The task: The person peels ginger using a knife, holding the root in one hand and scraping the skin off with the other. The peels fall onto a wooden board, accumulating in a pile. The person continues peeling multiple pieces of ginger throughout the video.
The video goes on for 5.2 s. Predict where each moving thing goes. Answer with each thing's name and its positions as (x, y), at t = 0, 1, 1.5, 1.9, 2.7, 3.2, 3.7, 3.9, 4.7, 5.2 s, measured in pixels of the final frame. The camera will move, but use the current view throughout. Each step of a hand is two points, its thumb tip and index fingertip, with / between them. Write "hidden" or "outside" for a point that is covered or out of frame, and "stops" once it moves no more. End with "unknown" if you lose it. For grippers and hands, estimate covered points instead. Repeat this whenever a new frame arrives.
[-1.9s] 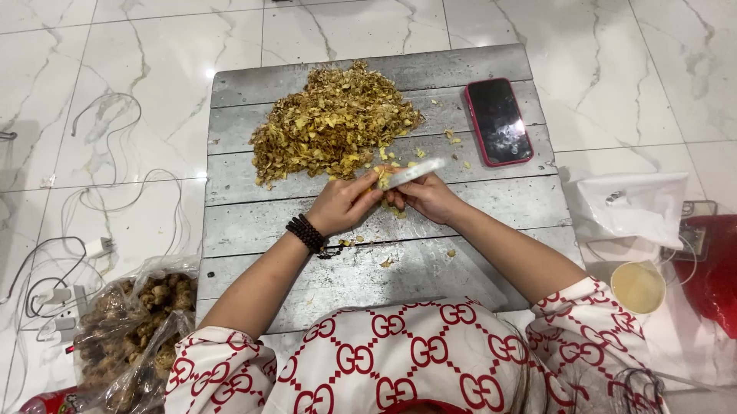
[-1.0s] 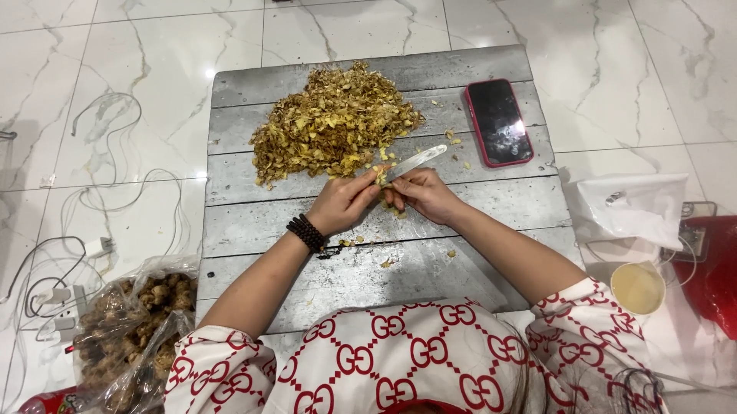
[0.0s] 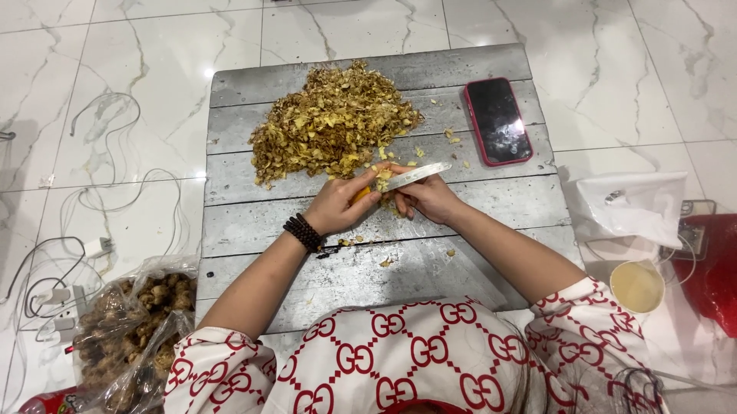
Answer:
knife with orange handle: (402, 179) (399, 165) (399, 176) (398, 173) (398, 162) (386, 159) (404, 182) (404, 175) (400, 173) (394, 171)
left hand: (376, 198)/(382, 174) (374, 190)/(379, 170) (379, 195)/(386, 170) (381, 192)/(381, 168) (378, 186)/(381, 168) (371, 181)/(376, 157) (382, 203)/(386, 174) (383, 198)/(388, 177) (377, 194)/(383, 171) (379, 190)/(383, 171)
right hand: (396, 185)/(386, 163) (391, 177)/(389, 184) (395, 180)/(388, 163) (395, 177)/(386, 168) (393, 175)/(392, 184) (401, 170)/(386, 169) (400, 177)/(385, 172) (400, 180)/(389, 172) (399, 177)/(389, 179) (398, 177)/(398, 186)

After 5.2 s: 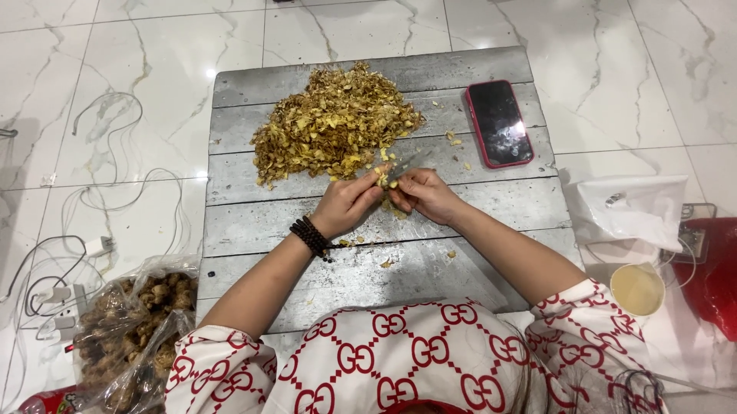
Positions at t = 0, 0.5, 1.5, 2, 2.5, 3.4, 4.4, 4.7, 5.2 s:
knife with orange handle: (395, 173) (404, 178) (397, 169) (397, 174) (403, 179) (382, 163) (380, 158) (385, 156) (387, 160)
left hand: (380, 192)/(384, 173) (382, 197)/(389, 171) (377, 191)/(382, 173) (379, 192)/(387, 172) (382, 198)/(390, 175) (371, 181)/(367, 144) (366, 173)/(380, 162) (371, 181)/(374, 150) (375, 183)/(380, 158)
right hand: (398, 179)/(398, 187) (398, 182)/(389, 169) (398, 176)/(391, 185) (397, 178)/(389, 180) (396, 181)/(386, 173) (397, 178)/(388, 166) (391, 183)/(390, 161) stops

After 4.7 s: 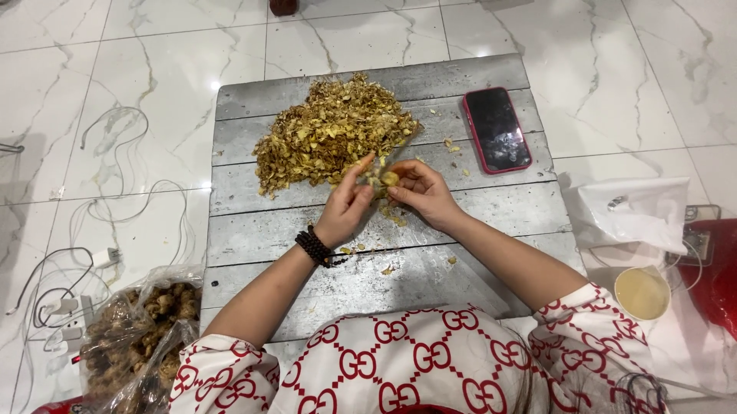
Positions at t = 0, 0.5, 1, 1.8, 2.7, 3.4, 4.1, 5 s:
knife with orange handle: (383, 163) (385, 167) (390, 163) (392, 165) (394, 171) (392, 163) (398, 174) (394, 172)
left hand: (370, 188)/(373, 157) (373, 190)/(378, 165) (379, 188)/(384, 172) (376, 192)/(381, 176) (380, 197)/(384, 182) (380, 187)/(385, 169) (378, 198)/(384, 167) (379, 198)/(377, 159)

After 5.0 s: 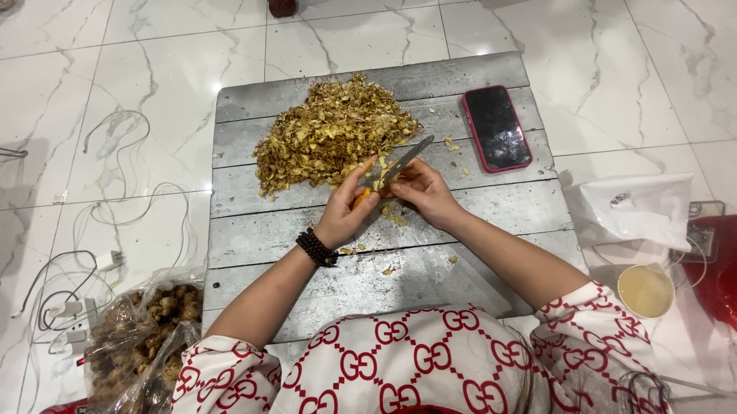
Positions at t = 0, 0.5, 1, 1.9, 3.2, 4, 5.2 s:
left hand: (378, 198)/(376, 159) (379, 199)/(387, 171) (380, 198)/(389, 178) (380, 202)/(385, 165) (367, 189)/(380, 168) (377, 197)/(387, 172) (381, 198)/(388, 176)

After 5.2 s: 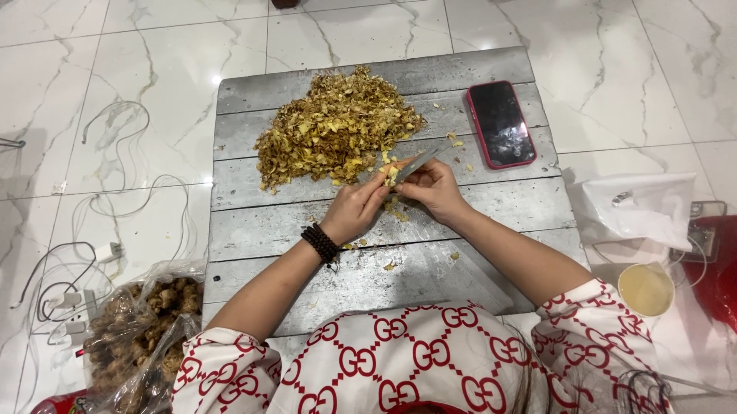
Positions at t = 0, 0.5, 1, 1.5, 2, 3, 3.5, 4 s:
knife with orange handle: (398, 177) (390, 159) (392, 175) (403, 172) (395, 166) (410, 182) (410, 186) (410, 179)
left hand: (384, 194)/(391, 172) (372, 185)/(386, 166) (383, 190)/(390, 172) (384, 192)/(392, 163) (382, 190)/(389, 167) (388, 202)/(384, 158) (393, 204)/(398, 171) (395, 196)/(393, 168)
right hand: (393, 189)/(399, 166) (393, 185)/(400, 166) (395, 189)/(404, 169) (397, 184)/(404, 164) (394, 184)/(402, 166) (407, 170)/(394, 163) (405, 169)/(393, 171) (404, 163)/(396, 166)

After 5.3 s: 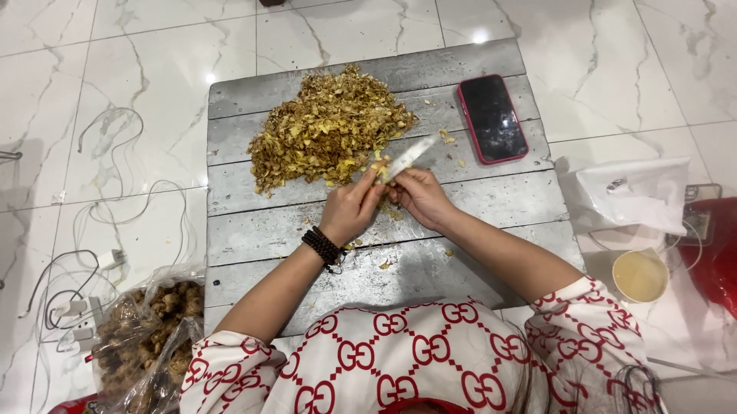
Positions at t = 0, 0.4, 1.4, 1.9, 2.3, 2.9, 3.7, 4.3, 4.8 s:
knife with orange handle: (396, 167) (376, 150) (393, 182) (363, 164) (376, 158) (403, 154) (384, 163) (377, 172) (390, 171)
small piece of ginger: (390, 181) (388, 172) (395, 184) (387, 184) (392, 183) (409, 174) (393, 184) (397, 186) (407, 207)
left hand: (382, 190)/(383, 168) (367, 178)/(370, 152) (387, 206)/(385, 174) (382, 183)/(374, 183) (380, 190)/(372, 185) (396, 188)/(386, 173) (382, 195)/(369, 199) (375, 199)/(371, 186) (396, 208)/(389, 187)
right hand: (393, 172)/(389, 176) (396, 170)/(388, 168) (400, 185)/(392, 171) (391, 192)/(390, 163) (396, 189)/(394, 173) (406, 184)/(410, 167) (397, 188)/(391, 176) (405, 182)/(390, 179) (409, 200)/(396, 205)

